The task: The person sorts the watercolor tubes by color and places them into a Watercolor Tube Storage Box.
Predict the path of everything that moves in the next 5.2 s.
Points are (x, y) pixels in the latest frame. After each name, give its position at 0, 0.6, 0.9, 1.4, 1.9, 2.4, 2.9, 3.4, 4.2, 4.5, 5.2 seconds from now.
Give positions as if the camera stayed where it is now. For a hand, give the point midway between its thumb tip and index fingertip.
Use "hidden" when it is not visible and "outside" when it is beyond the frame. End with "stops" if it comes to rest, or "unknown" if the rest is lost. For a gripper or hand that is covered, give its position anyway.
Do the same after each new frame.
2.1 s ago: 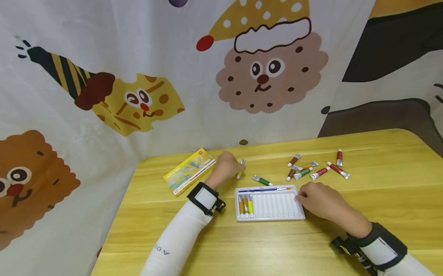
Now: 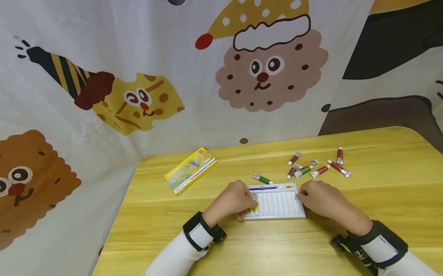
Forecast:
green paint tube: (263, 179) (263, 179) (263, 179) (263, 179) (263, 179) (263, 179) (263, 179) (264, 180) (260, 176) (260, 177) (257, 202)
left hand: (255, 210) (257, 214) (256, 214) (257, 214) (257, 214) (252, 195) (263, 171) (266, 177) (261, 179) (259, 177) (262, 194)

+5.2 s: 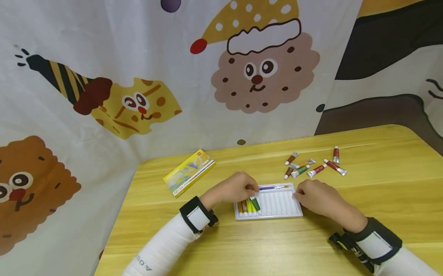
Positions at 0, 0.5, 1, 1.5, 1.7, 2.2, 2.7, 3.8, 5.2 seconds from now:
left hand: (259, 194) (261, 195) (263, 196) (257, 196) (257, 203) (260, 212) (260, 212) (248, 196) (234, 209)

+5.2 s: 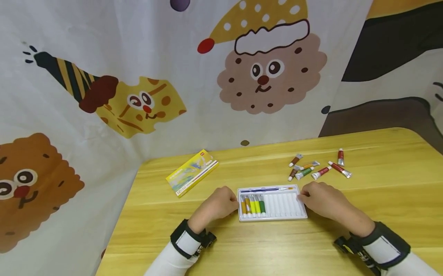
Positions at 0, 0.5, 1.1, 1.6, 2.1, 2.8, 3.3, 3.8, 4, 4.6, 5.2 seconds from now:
green paint tube: (305, 172) (305, 172) (305, 172) (305, 172) (302, 174) (301, 172) (302, 170) (285, 182) (277, 191) (268, 204) (267, 204)
right hand: (304, 202) (304, 202) (304, 198) (306, 178) (311, 175) (311, 175) (308, 175) (287, 186) (278, 193) (270, 208) (269, 207)

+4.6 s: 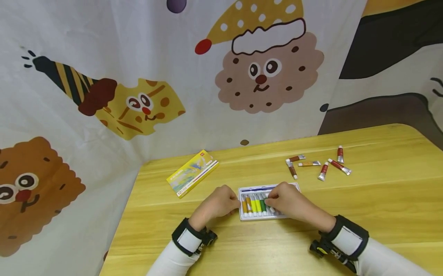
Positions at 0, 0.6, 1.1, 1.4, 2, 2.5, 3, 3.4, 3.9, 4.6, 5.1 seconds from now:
right hand: (270, 206) (269, 206) (272, 208) (274, 212) (274, 212) (272, 213) (273, 213) (273, 211) (279, 195) (294, 173) (295, 175)

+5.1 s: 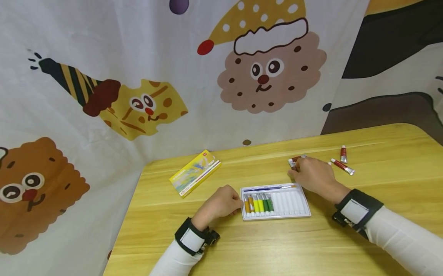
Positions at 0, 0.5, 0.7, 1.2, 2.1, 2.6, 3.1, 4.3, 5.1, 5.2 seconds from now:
dark brown paint tube: (293, 167) (293, 168) (292, 169) (291, 167) (276, 196) (276, 204) stops
right hand: (298, 176) (299, 177) (299, 178) (296, 175) (281, 204) (282, 209) (280, 209) (281, 212) stops

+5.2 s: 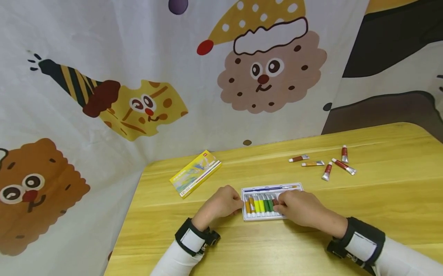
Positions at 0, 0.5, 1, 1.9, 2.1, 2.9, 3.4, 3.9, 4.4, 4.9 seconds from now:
reddish-brown paint tube: (298, 159) (298, 159) (295, 159) (288, 157) (291, 156) (284, 190) (280, 203) stops
right hand: (282, 213) (290, 166) (296, 161) (292, 161) (294, 161) (285, 196) (281, 208) (283, 207) (285, 210) (284, 210)

